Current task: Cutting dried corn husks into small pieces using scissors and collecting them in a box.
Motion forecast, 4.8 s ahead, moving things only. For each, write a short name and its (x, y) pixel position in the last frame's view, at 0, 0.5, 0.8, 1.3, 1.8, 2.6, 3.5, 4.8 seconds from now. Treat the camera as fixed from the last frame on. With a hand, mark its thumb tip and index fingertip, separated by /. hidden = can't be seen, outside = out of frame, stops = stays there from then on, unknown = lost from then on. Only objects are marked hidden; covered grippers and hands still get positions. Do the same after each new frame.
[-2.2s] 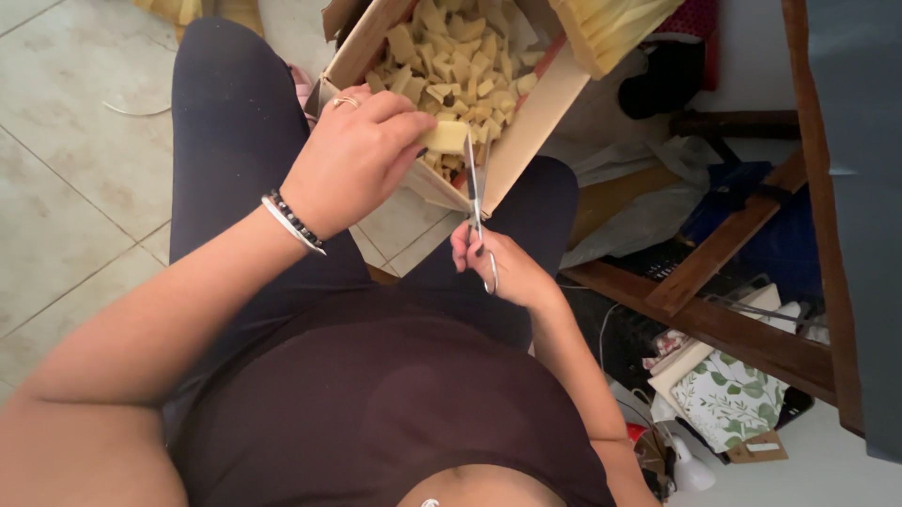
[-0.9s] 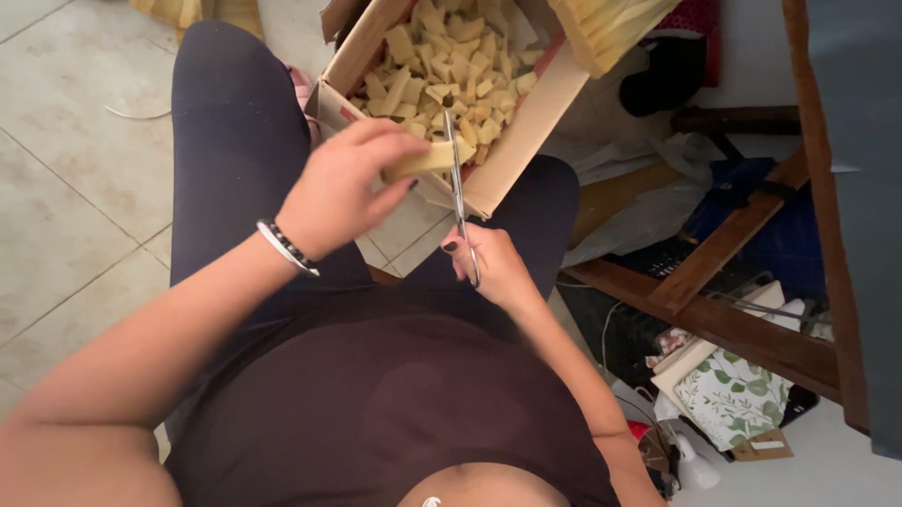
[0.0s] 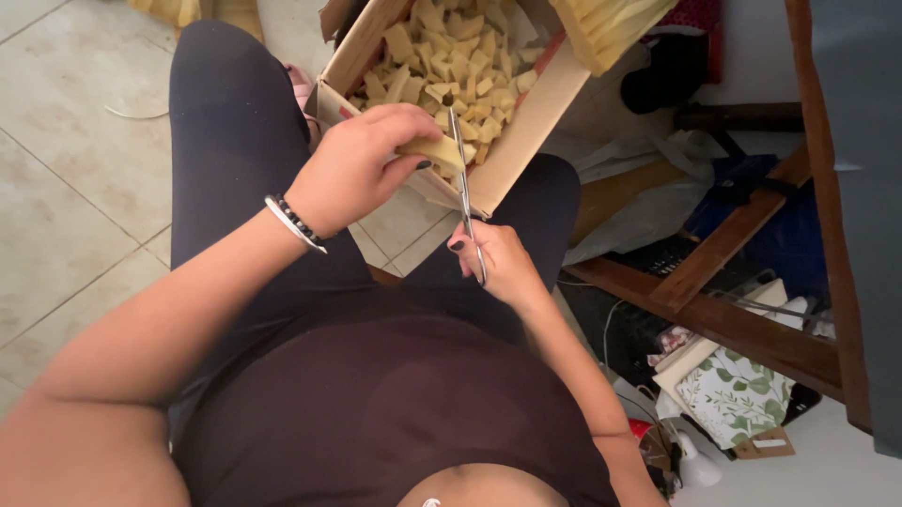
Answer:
metal scissors: (467, 204) (465, 214) (468, 205) (468, 212) (469, 212) (462, 219) (464, 212) (575, 252)
short yellow husk strip: (434, 149) (443, 158) (442, 155) (453, 158) (445, 142) (452, 151) (452, 166) hidden
large yellow husk sheet: (609, 23) (609, 23) (609, 23) (609, 23) (609, 23) (609, 23) (609, 23) outside
left hand: (425, 156)/(438, 132) (444, 183)/(446, 151) (436, 181)/(442, 151) (437, 161)/(453, 150) (427, 166)/(439, 139) (434, 162)/(458, 144) (445, 157)/(450, 150) (600, 19)/(580, 25)
right hand: (451, 235)/(457, 257) (458, 238)/(442, 250) (448, 226)/(453, 259) (457, 250)/(450, 253) (462, 240)/(448, 254) (456, 250)/(442, 258) (453, 249)/(448, 255) (555, 264)/(544, 278)

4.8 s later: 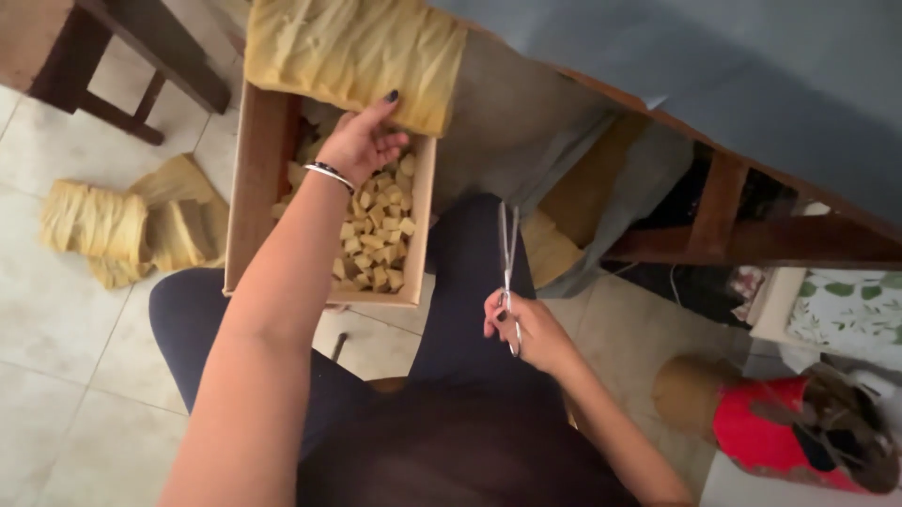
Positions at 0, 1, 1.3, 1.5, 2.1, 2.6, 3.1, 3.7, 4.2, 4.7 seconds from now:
metal scissors: (507, 286) (332, 339) (337, 330) (345, 328) (360, 331) (377, 300) (407, 316) (413, 298) (414, 340) (412, 339)
large yellow husk sheet: (355, 59) outside outside outside (105, 394) (158, 326) (128, 503) outside (108, 497) outside
left hand: (396, 99)/(397, 105) (283, 329)/(237, 305) (275, 327)/(229, 304) (262, 334)/(197, 314) (318, 330)/(259, 332) (296, 442)/(325, 411) (236, 353)/(224, 263) (227, 368)/(235, 307) (219, 347)/(226, 282) (255, 378)/(202, 313)
right hand: (492, 309)/(494, 325) (312, 394)/(352, 363) (321, 390)/(356, 372) (331, 382)/(364, 372) (329, 387)/(369, 355) (361, 342)/(388, 329) (389, 358)/(433, 325) (412, 342)/(444, 324) (407, 414)/(443, 350) (396, 414)/(444, 367)

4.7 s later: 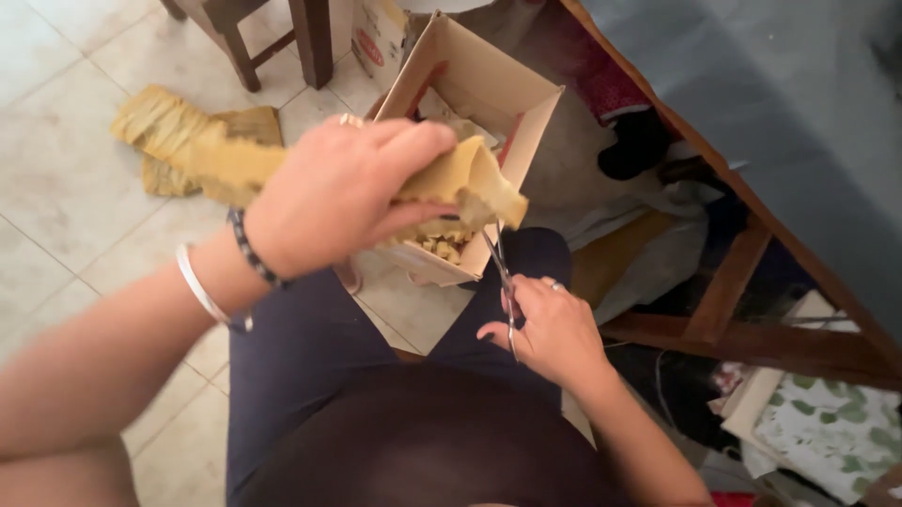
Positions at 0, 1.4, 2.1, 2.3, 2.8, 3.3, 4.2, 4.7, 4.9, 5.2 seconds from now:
metal scissors: (505, 279) (511, 272) (495, 274) (492, 281) (483, 266) (489, 270) (476, 275) (471, 295) (469, 277) (439, 266)
large yellow husk sheet: (359, 180) (384, 263) (380, 274) (373, 288) (371, 281) (369, 288) (370, 305) (361, 299) (366, 305) (355, 300)
left hand: (463, 214)/(443, 158) (460, 233)/(466, 222) (453, 237)/(444, 232) (444, 246)/(433, 251) (448, 240)/(419, 239) (444, 226)/(441, 233) (444, 236)/(429, 240) (440, 242)/(426, 250) (438, 240)/(424, 249) (427, 253)/(463, 184)
right hand: (475, 333)/(517, 315) (490, 318)/(526, 303) (472, 319)/(517, 311) (468, 324)/(493, 286) (470, 319)/(492, 311) (484, 307)/(495, 301) (465, 275)/(491, 273) (443, 300)/(468, 295) (446, 282)/(465, 273) (429, 295)/(459, 298)

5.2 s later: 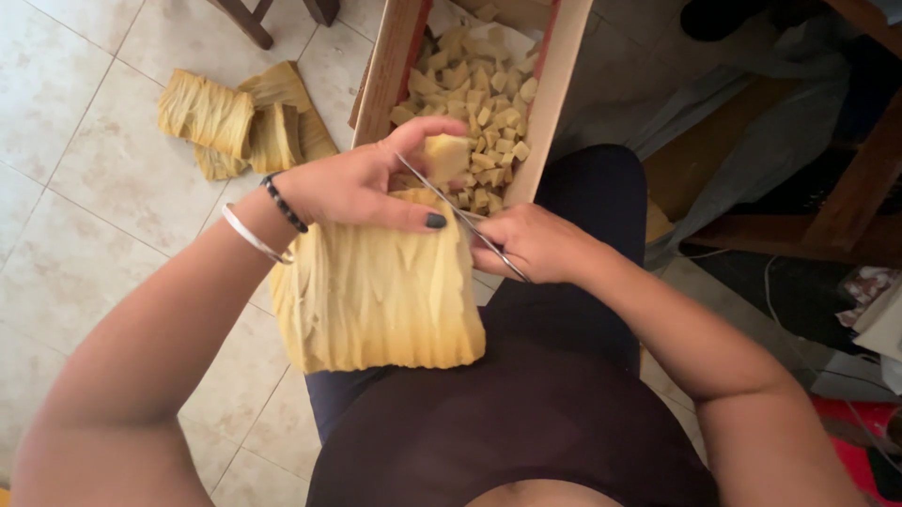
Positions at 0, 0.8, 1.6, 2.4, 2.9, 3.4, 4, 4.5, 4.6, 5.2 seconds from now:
metal scissors: (469, 225) (607, 169) (661, 218) (633, 169) (681, 179) (745, 284) (748, 318) (693, 237) (656, 212) (519, 235)
large yellow husk sheet: (378, 286) (332, 204) outside outside hidden hidden hidden hidden hidden hidden
long yellow husk strip: (445, 158) (539, 204) (629, 198) (560, 169) (611, 180) (670, 272) (675, 302) (600, 241) (568, 223) (396, 189)
open cardboard box of husk pieces: (469, 92) (469, 92) (469, 92) (477, 89) (472, 86) (466, 89) (452, 132) (456, 120) stops
left hand: (439, 230)/(471, 132) (453, 279)/(488, 260) outside (504, 45)/outside outside (384, 152)/(366, 84) (383, 214)/(356, 158) (434, 245)/(431, 212) (463, 279)/(449, 213) (368, 233)/(356, 205)
right hand: (462, 261)/(498, 256) (528, 219)/(523, 196) (646, 188)/(647, 208) (579, 167)/(589, 187) (621, 178)/(620, 174) (689, 269)/(679, 265) (705, 295)/(693, 306) (625, 230)/(619, 230) (589, 210)/(587, 217) (511, 277)/(508, 271)

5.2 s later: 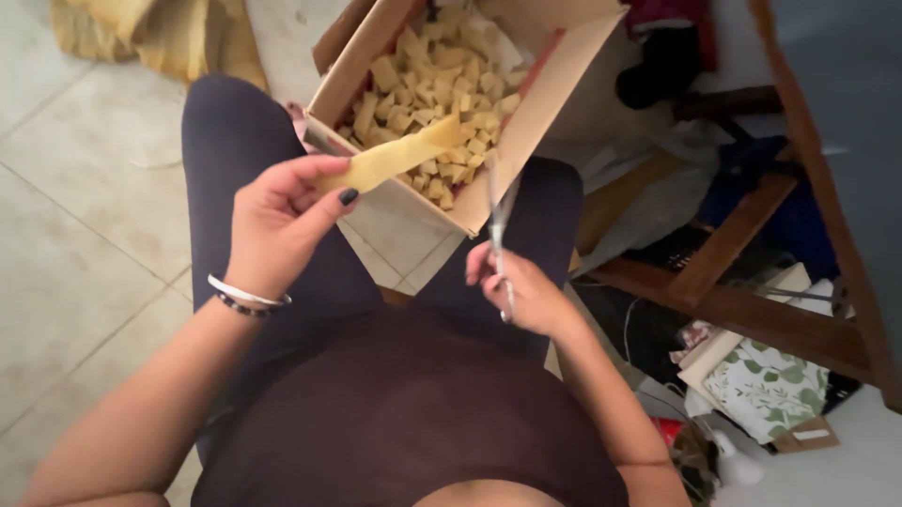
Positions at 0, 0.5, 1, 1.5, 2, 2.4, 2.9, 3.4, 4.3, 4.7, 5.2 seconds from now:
metal scissors: (496, 239) (464, 218) (469, 231) (464, 217) (464, 220) (467, 221) (460, 220) (466, 218) (464, 234) (467, 223) (459, 224)
long yellow husk strip: (390, 156) (385, 182) (382, 170) (390, 174) (403, 177) (402, 164) (417, 173) (416, 163) (432, 161) (422, 159) (426, 169)
left hand: (345, 196)/(337, 160) (343, 208)/(340, 175) (344, 197)/(341, 165) (362, 197)/(358, 164) (383, 198)/(382, 167) (379, 189)/(375, 156) (403, 187)/(404, 157) (398, 181)/(403, 149) (409, 178)/(420, 147) (402, 169)/(413, 140) (418, 169)/(416, 148)
right hand: (487, 280)/(468, 270) (447, 251)/(456, 265) (463, 259)/(458, 271) (449, 249)/(459, 269) (448, 251)/(458, 267) (456, 248)/(462, 274) (446, 250)/(457, 271) (451, 251)/(461, 272) (456, 270)/(460, 280) (456, 253)/(463, 276) (443, 258)/(456, 277)

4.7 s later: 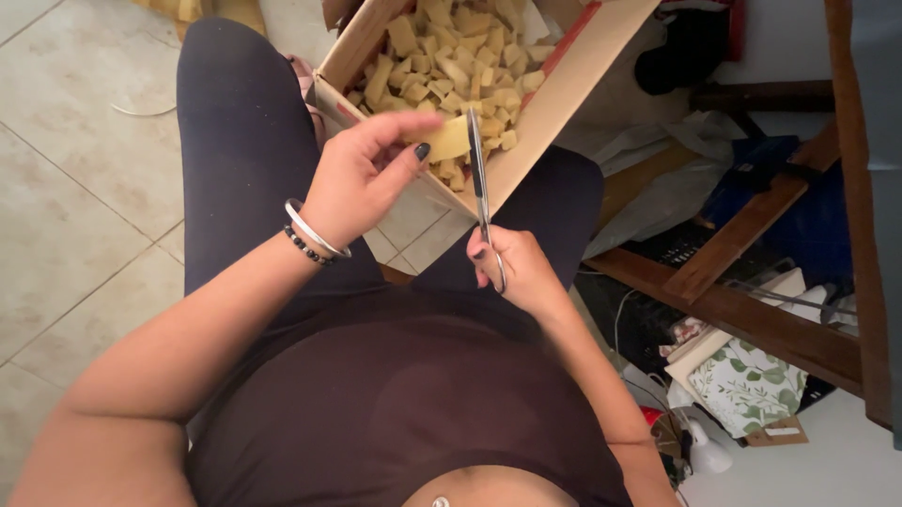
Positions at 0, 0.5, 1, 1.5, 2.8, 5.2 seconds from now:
metal scissors: (482, 208) (473, 209) (465, 212) (577, 210) (558, 196) hidden
long yellow husk strip: (444, 138) (446, 149) (445, 158) hidden hidden hidden
open cardboard box of husk pieces: (465, 73) (465, 73) (465, 73) (465, 73) (497, 92) hidden
left hand: (421, 147)/(436, 115) (438, 149)/(438, 125) (445, 161)/(436, 146) (405, 164)/(425, 150) (224, 203)/(231, 195) (135, 32)/(111, 23)
right hand: (469, 241)/(473, 264) (455, 244)/(465, 264) (448, 246)/(459, 267) (574, 248)/(529, 244) (494, 221)/(500, 221) unknown

